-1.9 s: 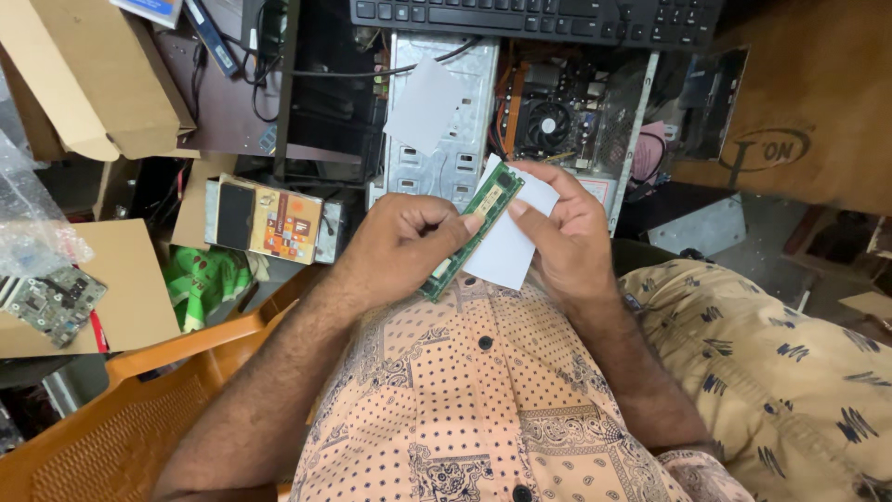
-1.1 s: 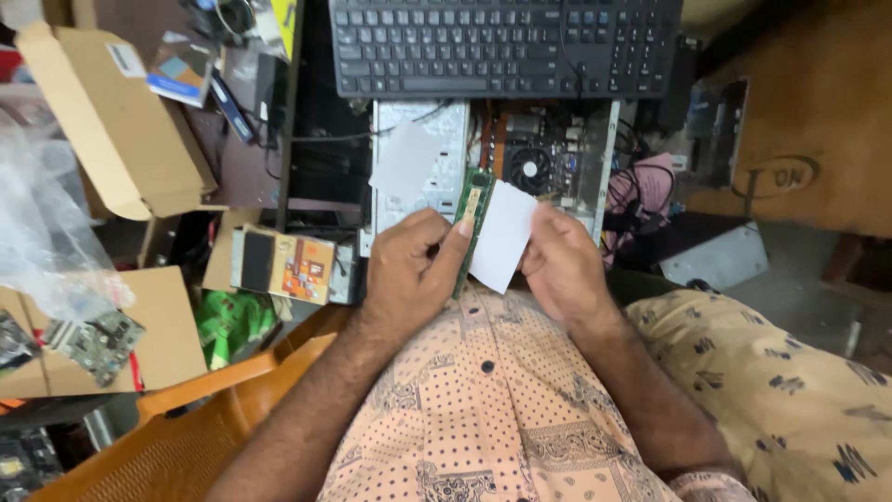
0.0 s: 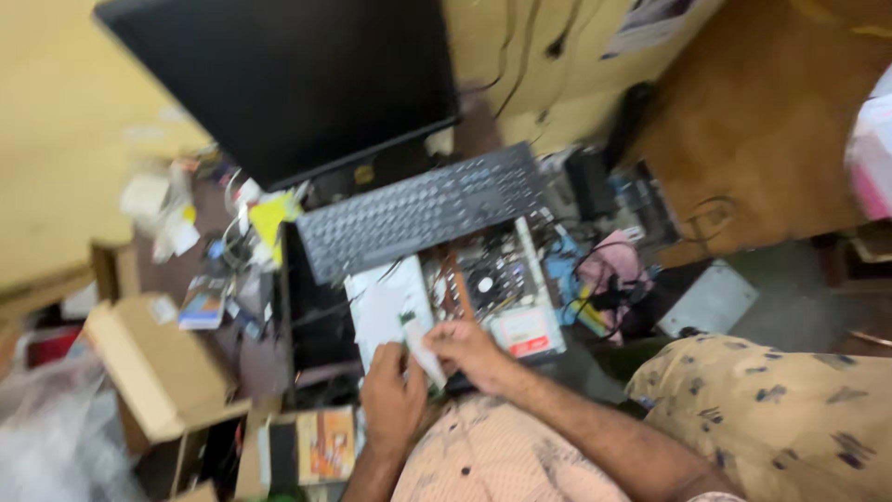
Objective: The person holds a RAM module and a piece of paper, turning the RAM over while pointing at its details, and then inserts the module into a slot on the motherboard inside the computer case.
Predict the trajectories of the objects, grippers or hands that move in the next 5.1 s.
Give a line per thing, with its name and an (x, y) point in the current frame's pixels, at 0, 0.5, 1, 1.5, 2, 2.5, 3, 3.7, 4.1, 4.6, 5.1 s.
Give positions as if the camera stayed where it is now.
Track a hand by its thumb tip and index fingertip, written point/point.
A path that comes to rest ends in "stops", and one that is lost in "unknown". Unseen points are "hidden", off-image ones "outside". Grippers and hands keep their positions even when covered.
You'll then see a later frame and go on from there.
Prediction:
green RAM module: (415, 342) (406, 325) (413, 327) (414, 337) (409, 341) (476, 359) (508, 370) (496, 373) (496, 372) (495, 373) (488, 377)
white piece of paper: (425, 349) (424, 360) (448, 355) (445, 341) (445, 349) (482, 349) (514, 361) (503, 362) (504, 362) (502, 363) (497, 367)
blue RAM module: (244, 319) (244, 319) (244, 319) (244, 319) (244, 319) (244, 319) (251, 309) (233, 324) (231, 330) (228, 333) (241, 300)
left hand: (413, 353)/(407, 357) (404, 349)/(412, 357) (417, 347)/(419, 363) (418, 355)/(423, 366) (418, 351)/(423, 368) (262, 347)/(259, 355) (269, 308)/(270, 316) (289, 314)/(280, 322) (288, 318)/(280, 324) (287, 319)/(281, 322) (272, 313)/(269, 316)
right hand: (427, 342)/(424, 348) (429, 351)/(435, 365) (446, 344)/(450, 360) (447, 330)/(451, 346) (448, 332)/(452, 348) (479, 331)/(460, 328) (514, 346)/(497, 350) (501, 346)/(482, 345) (501, 345)/(482, 343) (501, 345)/(480, 340) (494, 352)/(475, 347)

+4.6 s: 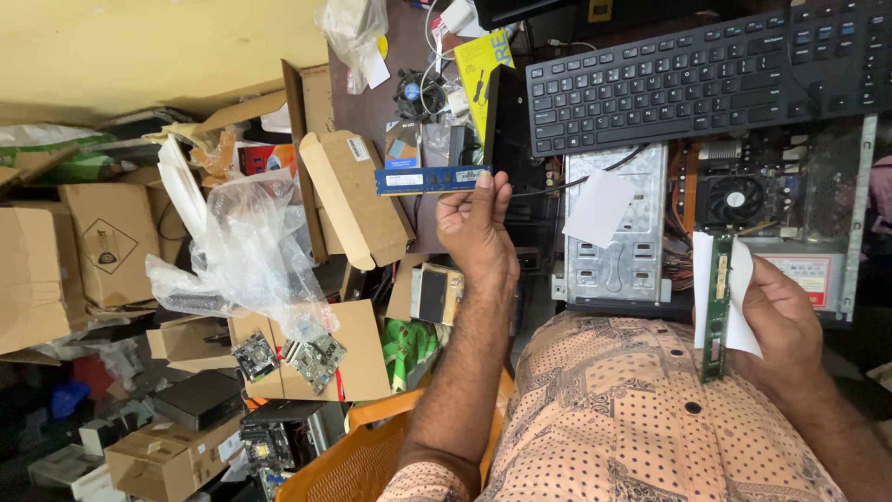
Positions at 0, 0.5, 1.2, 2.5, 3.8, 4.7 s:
green RAM module: (718, 307) (708, 308) (727, 306) (635, 287) (660, 321) (598, 282)
white piece of paper: (734, 298) (726, 301) (746, 298) (652, 286) (634, 237) (612, 276)
blue RAM module: (432, 180) (427, 146) (434, 152) (475, 172) stops
left hand: (484, 179)/(476, 180) (450, 167)/(444, 169) (431, 171)/(431, 167) (631, 261)/(620, 285) (636, 267)/(636, 283) (587, 257)/(598, 251)
right hand: (743, 276)/(709, 262) (732, 282)/(699, 268) (752, 280)/(716, 270) (651, 260)/(658, 282) (663, 232)/(652, 256) (627, 276)/(633, 296)

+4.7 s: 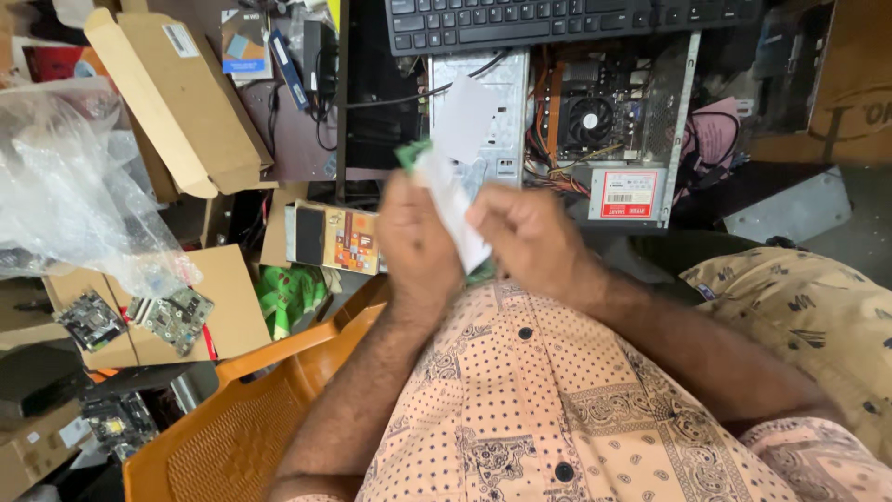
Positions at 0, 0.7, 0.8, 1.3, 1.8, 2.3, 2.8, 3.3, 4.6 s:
green RAM module: (439, 216) (408, 166) (409, 164) (412, 155) (412, 157) (426, 169) (482, 242) (479, 245) (476, 173)
white piece of paper: (454, 209) (447, 235) (448, 235) (447, 225) (453, 235) (458, 220) (468, 168) (481, 156) (495, 163)
left hand: (426, 188)/(440, 180) (395, 160)/(409, 195) (397, 161)/(410, 196) (407, 174)/(430, 196) (402, 165)/(421, 197) (427, 189)/(445, 211) (455, 193)/(463, 212) (463, 206)/(468, 224) (468, 138)/(459, 173)
right hand: (469, 208)/(477, 230) (468, 246)/(481, 256) (467, 246)/(490, 252) (466, 239)/(486, 252) (467, 249)/(486, 257) (472, 233)/(486, 252) (478, 206)/(475, 229) (490, 176)/(487, 203) (524, 180)/(497, 169)

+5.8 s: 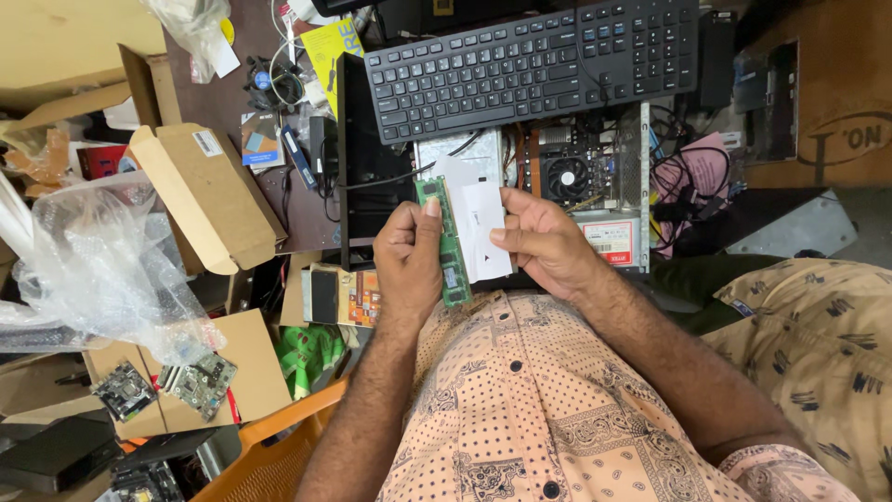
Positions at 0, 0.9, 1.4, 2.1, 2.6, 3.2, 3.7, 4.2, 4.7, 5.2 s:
green RAM module: (446, 243) (445, 244) (442, 247) (452, 248) (462, 252) (469, 221) (477, 228) (468, 239) (470, 259) (428, 234)
white piece of paper: (484, 231) (480, 233) (477, 235) (483, 231) (492, 233) (493, 234) (503, 247) (489, 250) (484, 260) (472, 312)
left hand: (432, 207)/(434, 240) (425, 203)/(442, 227) (427, 206)/(442, 222) (437, 217)/(440, 246) (454, 223)/(443, 251) (471, 233)/(465, 238) (482, 240)/(471, 248) (467, 236)/(461, 250) (460, 236)/(457, 257) (411, 217)/(418, 246)
right hand: (494, 234)/(474, 199) (496, 227)/(472, 204) (494, 227)/(467, 205) (499, 223)/(475, 208) (509, 213)/(484, 213) (492, 225)/(487, 219) (506, 220)/(503, 223) (493, 217)/(493, 225) (488, 224)/(491, 232) (471, 284)/(472, 288)

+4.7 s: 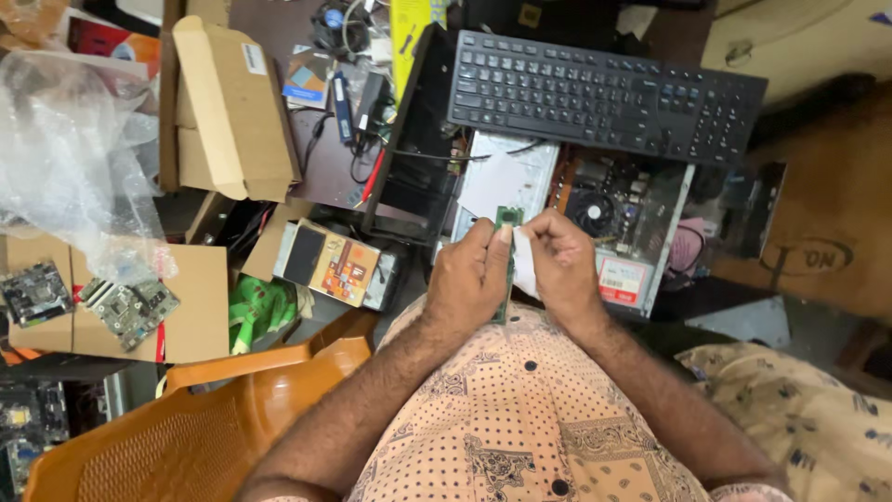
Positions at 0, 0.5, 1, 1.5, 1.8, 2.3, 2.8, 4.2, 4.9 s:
green RAM module: (507, 258) (473, 222) (428, 203) (426, 216) (438, 229) (421, 252) (431, 249) (478, 213) (471, 205)
white piece of paper: (524, 262) (496, 308) (552, 273) (705, 259) (825, 249) (825, 249) hidden hidden hidden
white piece of paper: (493, 184) (493, 184) (493, 184) (493, 184) (493, 184) (488, 190) (503, 196) (494, 255) (489, 250)
left hand: (507, 233)/(493, 252) (464, 201)/(458, 231) (406, 173)/(420, 199) (405, 184)/(418, 207) (419, 197)/(424, 225) (405, 223)/(416, 245) (415, 218)/(427, 244) (478, 220)/(468, 244) (471, 215)/(463, 234)
right hand: (524, 231)/(524, 240) (487, 283)/(488, 287) (565, 258)/(559, 257) unknown

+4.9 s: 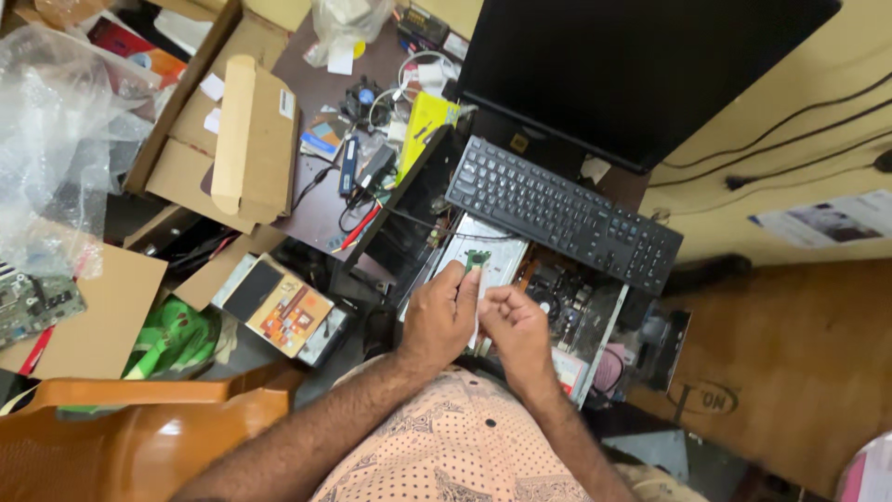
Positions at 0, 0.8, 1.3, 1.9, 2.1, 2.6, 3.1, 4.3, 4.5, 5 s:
green RAM module: (475, 265) (474, 262) (479, 279) (487, 351) (477, 276) (476, 358) (477, 353) (452, 252) (440, 248) (446, 255)
white piece of paper: (477, 310) (473, 310) (490, 322) (516, 296) (503, 314) (507, 303) (503, 291) (493, 288) (487, 299) (493, 305)
left hand: (474, 273)/(461, 288) (474, 272)/(462, 289) (474, 288)/(470, 301) (481, 286)/(490, 279) (476, 286)/(483, 287) (474, 293)/(487, 286) (468, 287)/(479, 279) (451, 247)/(449, 263) (433, 231)/(436, 250) (444, 237)/(444, 253)
right hand: (484, 305)/(479, 305) (482, 306)/(483, 316) (481, 305)/(481, 320) (490, 293)/(485, 310) (483, 301)/(477, 319) (492, 294)/(484, 315) (484, 292)/(471, 310) (477, 311)/(480, 329) stops

